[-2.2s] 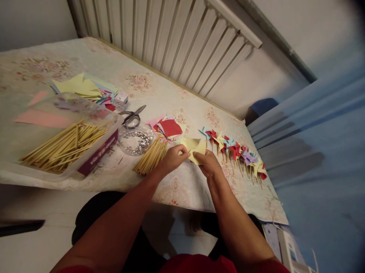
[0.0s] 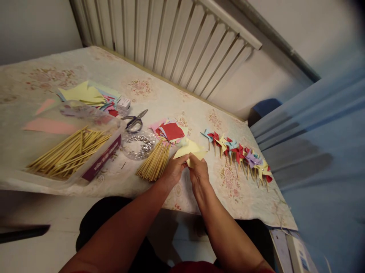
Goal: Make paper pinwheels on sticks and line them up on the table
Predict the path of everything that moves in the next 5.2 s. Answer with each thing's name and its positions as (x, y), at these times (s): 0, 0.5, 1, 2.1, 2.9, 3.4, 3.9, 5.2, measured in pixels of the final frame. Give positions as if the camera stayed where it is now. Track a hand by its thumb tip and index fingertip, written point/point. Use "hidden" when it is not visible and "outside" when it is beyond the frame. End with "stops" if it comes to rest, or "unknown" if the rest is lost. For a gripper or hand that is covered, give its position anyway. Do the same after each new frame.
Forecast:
right hand: (191, 153)/(192, 149) (190, 155)/(191, 150) (190, 155)/(191, 150) (197, 156)/(195, 156) (193, 160)/(191, 162) (191, 158)/(192, 162) (191, 157)/(192, 161) (199, 157)/(201, 158)

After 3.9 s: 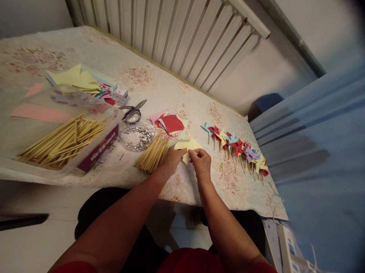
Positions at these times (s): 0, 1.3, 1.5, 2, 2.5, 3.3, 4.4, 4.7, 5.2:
yellow paper pinwheel: (188, 147) (189, 148) (193, 151) (194, 155) stops
right hand: (190, 150)/(191, 154) (199, 150)/(200, 151) (205, 147)/(205, 147) (192, 157)/(192, 154) (192, 156)/(191, 152) (192, 155)/(191, 151) (200, 159)/(200, 159) (198, 158)/(199, 159) (195, 155)/(197, 158)

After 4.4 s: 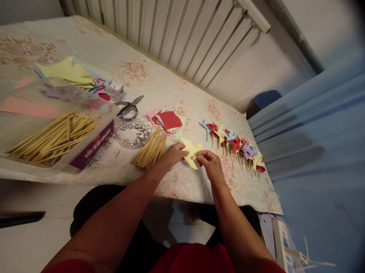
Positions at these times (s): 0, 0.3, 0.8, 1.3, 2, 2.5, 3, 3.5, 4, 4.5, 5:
yellow paper pinwheel: (191, 152) (191, 151) (190, 152) (190, 152) (190, 152) (192, 153) (191, 162) (191, 162) (192, 153) stops
right hand: (197, 156)/(197, 156) (196, 155)/(196, 156) (193, 152)/(195, 155) (192, 153)/(194, 155) (192, 153)/(194, 156) (206, 148)/(209, 145) (192, 161)/(194, 162) (193, 162)/(193, 163) (194, 155)/(192, 154) (204, 154)/(203, 156) (198, 163)/(198, 163)

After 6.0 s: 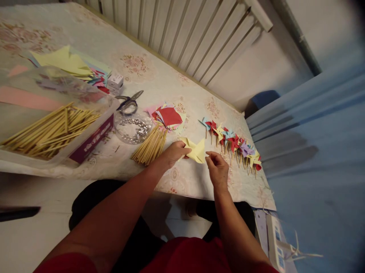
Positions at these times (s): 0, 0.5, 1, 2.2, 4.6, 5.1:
right hand: (207, 157)/(206, 154) (203, 157)/(204, 155) (203, 159)/(199, 156) (195, 152)/(197, 155) (136, 126)/(134, 128) (135, 129)/(132, 128)

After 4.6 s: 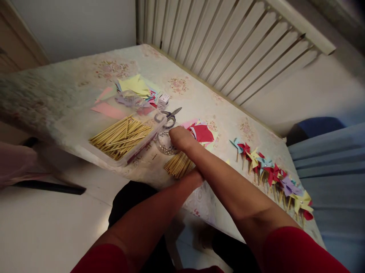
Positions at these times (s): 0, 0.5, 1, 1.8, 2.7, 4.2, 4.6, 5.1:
right hand: (174, 138)/(171, 139) (173, 140)/(170, 139) (219, 145)/(220, 147) (229, 195)/(225, 196) (227, 195)/(225, 197) (225, 196)/(222, 198) stops

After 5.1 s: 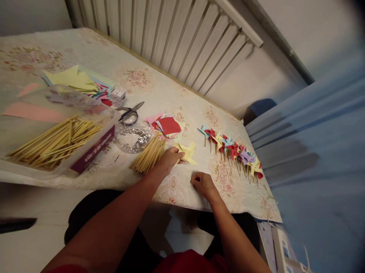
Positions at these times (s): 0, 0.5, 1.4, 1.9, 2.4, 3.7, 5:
right hand: (194, 181)/(192, 183) (195, 182)/(192, 183) (190, 157)/(189, 159) (189, 156)/(188, 157) (189, 156)/(188, 158) (188, 158)/(187, 160) (187, 155)/(188, 153)

